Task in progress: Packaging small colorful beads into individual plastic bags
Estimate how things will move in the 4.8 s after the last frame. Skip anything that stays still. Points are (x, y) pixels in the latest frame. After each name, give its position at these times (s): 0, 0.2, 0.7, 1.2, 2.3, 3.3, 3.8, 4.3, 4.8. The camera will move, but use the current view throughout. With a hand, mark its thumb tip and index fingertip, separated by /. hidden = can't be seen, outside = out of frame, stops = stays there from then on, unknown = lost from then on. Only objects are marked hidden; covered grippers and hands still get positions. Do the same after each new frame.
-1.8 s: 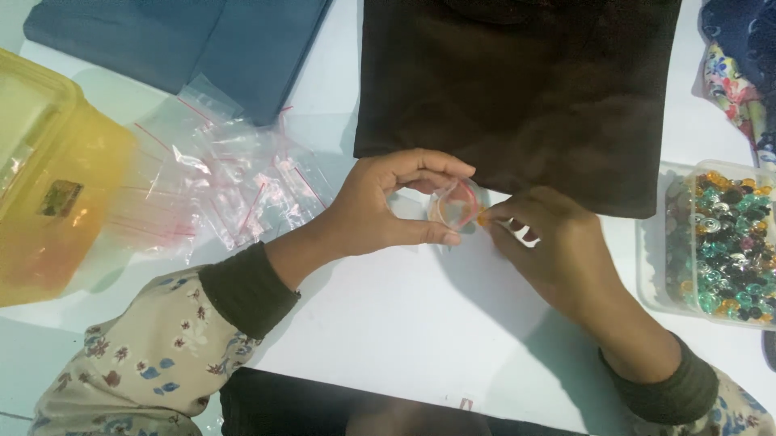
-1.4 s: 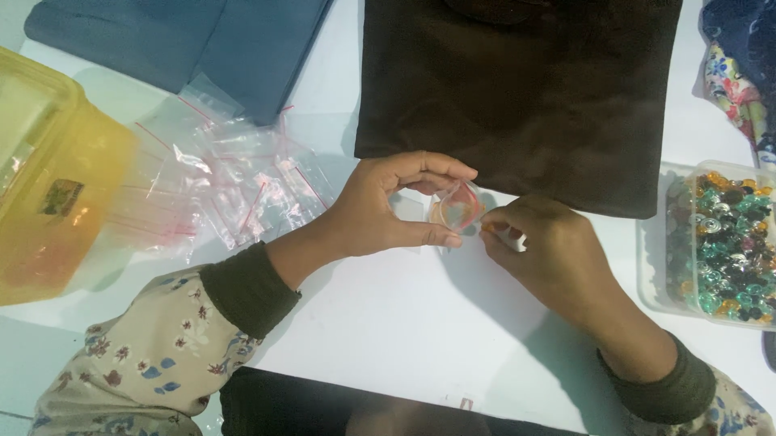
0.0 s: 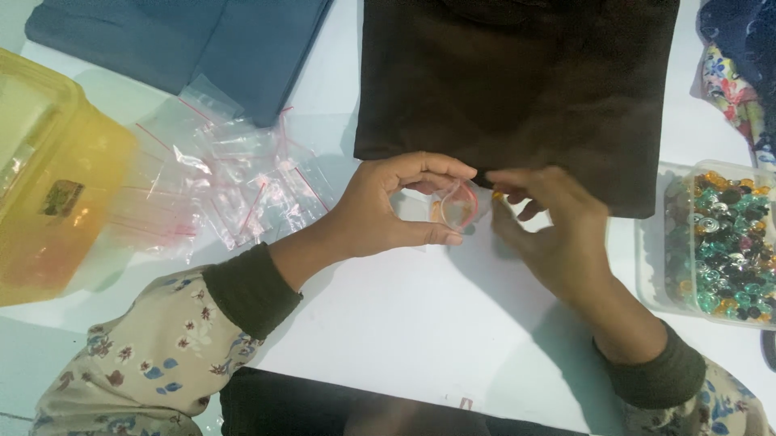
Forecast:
small clear zip bag of orange beads: (455, 207) (462, 222) (452, 197) (452, 197) (454, 192) (457, 219) (461, 226) (462, 227) (418, 252)
orange translucent bead: (498, 195) (508, 205) (468, 222) hidden hidden hidden hidden hidden hidden
left hand: (461, 242)/(469, 171) (465, 261)/(476, 189) (460, 231)/(463, 159) (459, 230)/(462, 162) (461, 225)/(465, 157) (462, 240)/(491, 202) (468, 225)/(473, 210) (458, 204)/(468, 206) (414, 215)/(426, 223)
right hand: (487, 201)/(496, 178) (507, 212)/(520, 204) (476, 220)/(475, 213) (469, 227)/(474, 220) (472, 216)/(462, 215) (480, 234)/(474, 220) (487, 232)/(486, 215) (500, 214)/(504, 195) (446, 221)/(447, 214)

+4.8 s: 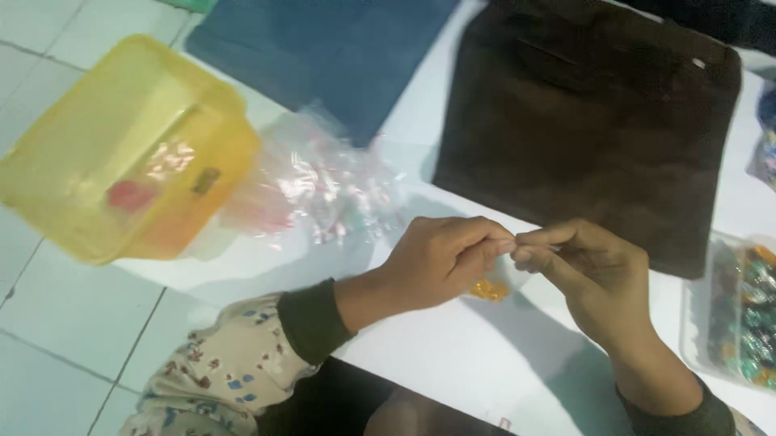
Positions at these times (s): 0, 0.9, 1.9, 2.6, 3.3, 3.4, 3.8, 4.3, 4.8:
small clear zip bag of orange beads: (495, 274) (124, 161) (182, 178) (184, 182) (120, 140) (97, 118) (175, 167) (172, 167) (154, 173)
left hand: (500, 241)/(508, 250) outside (154, 212)/(155, 215) (110, 180)/(113, 151) (69, 152)/(33, 95) (58, 163)/(32, 101) (117, 194)/(123, 191) (150, 225)/(148, 220) (99, 216)/(99, 207)
right hand: (521, 251)/(523, 246) (128, 127)/(124, 120) (206, 193)/(196, 163) (196, 171)/(186, 151) (136, 141)/(121, 125) (93, 106)/(97, 90) (164, 157)/(157, 155) (188, 174)/(156, 164) (167, 174)/(161, 175)

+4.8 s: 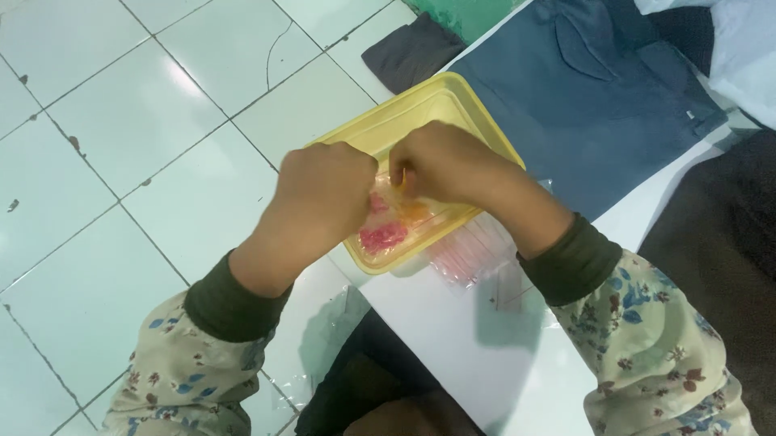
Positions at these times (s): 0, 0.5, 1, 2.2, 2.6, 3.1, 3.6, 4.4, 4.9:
small clear zip bag of orange beads: (394, 180) (380, 191) (405, 192) hidden hidden hidden hidden hidden hidden
left hand: (350, 206)/(348, 195) (335, 188)/(339, 192) (376, 228)/(379, 226) outside outside outside outside outside outside
right hand: (411, 190)/(403, 187) (375, 234)/(376, 176) (413, 176)/(392, 172) outside outside outside outside outside outside

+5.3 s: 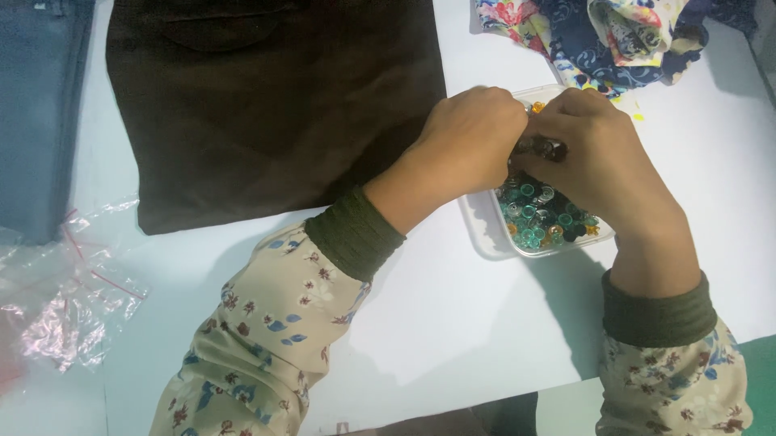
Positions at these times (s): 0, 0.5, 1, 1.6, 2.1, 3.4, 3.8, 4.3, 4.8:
left hand: (489, 150)/(500, 148) (491, 151)/(507, 144) (495, 159)/(501, 162) (494, 152)/(510, 162) (358, 208)/(360, 199) (479, 112)/(503, 103) (495, 112)/(496, 107) (499, 111)/(497, 107) (492, 115)/(502, 117)
right hand: (519, 162)/(509, 136) (525, 158)/(525, 147) (536, 146)/(531, 128) (548, 127)/(547, 115) (396, 218)/(388, 207) (533, 102)/(525, 90) (521, 117)/(515, 109) (523, 119)/(514, 105) (546, 114)/(535, 95)

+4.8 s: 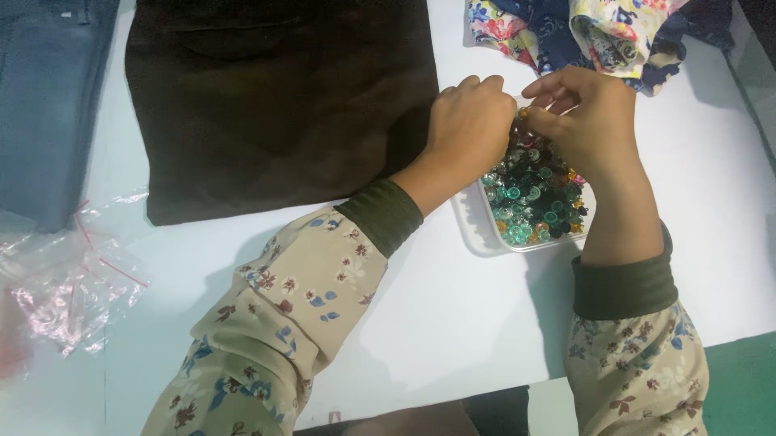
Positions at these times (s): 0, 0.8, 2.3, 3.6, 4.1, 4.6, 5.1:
left hand: (489, 122)/(498, 123) (505, 116)/(522, 105) (421, 135)/(422, 130) (369, 240)/(366, 237) (486, 119)/(486, 115) (489, 131)/(485, 127) (500, 126)/(495, 138)
right hand: (539, 119)/(528, 101) (552, 123)/(546, 111) (471, 123)/(453, 113) (398, 193)/(388, 161) (519, 117)/(508, 112) (519, 129)/(503, 122) (511, 129)/(507, 117)

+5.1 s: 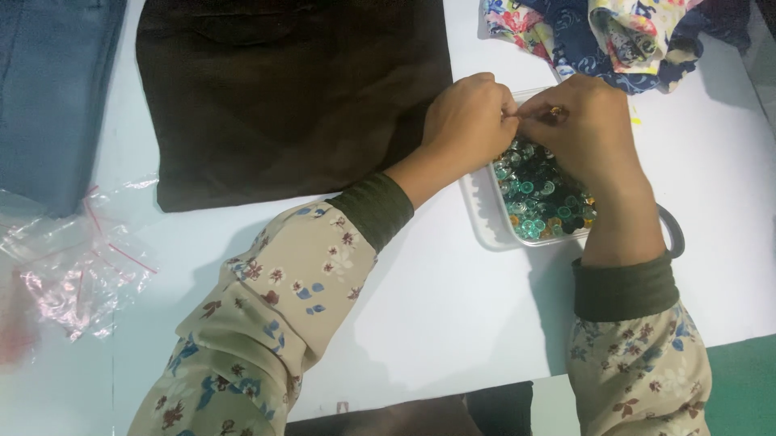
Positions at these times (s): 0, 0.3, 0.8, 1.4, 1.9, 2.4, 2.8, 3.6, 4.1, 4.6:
orange translucent bead: hidden hidden hidden hidden (498, 102) (305, 250) (305, 256) hidden hidden hidden
orange translucent bead: hidden (538, 100) hidden hidden hidden (319, 243) (316, 253) hidden hidden hidden
left hand: (511, 119)/(506, 131) (534, 107)/(526, 109) (513, 106)/(515, 119) (502, 108)/(510, 102) (493, 103)/(492, 100) (299, 255)/(299, 245) (302, 261)/(300, 250) (488, 122)/(491, 118) (491, 123)/(496, 111) (491, 120)/(494, 103)
right hand: (522, 122)/(519, 109) (536, 114)/(536, 100) (537, 112)/(537, 104) (537, 109)/(540, 98) (531, 85)/(525, 76) (325, 249)/(322, 239) (324, 253)/(317, 245) (516, 132)/(508, 124) (511, 158)/(512, 155) (506, 158)/(511, 156)

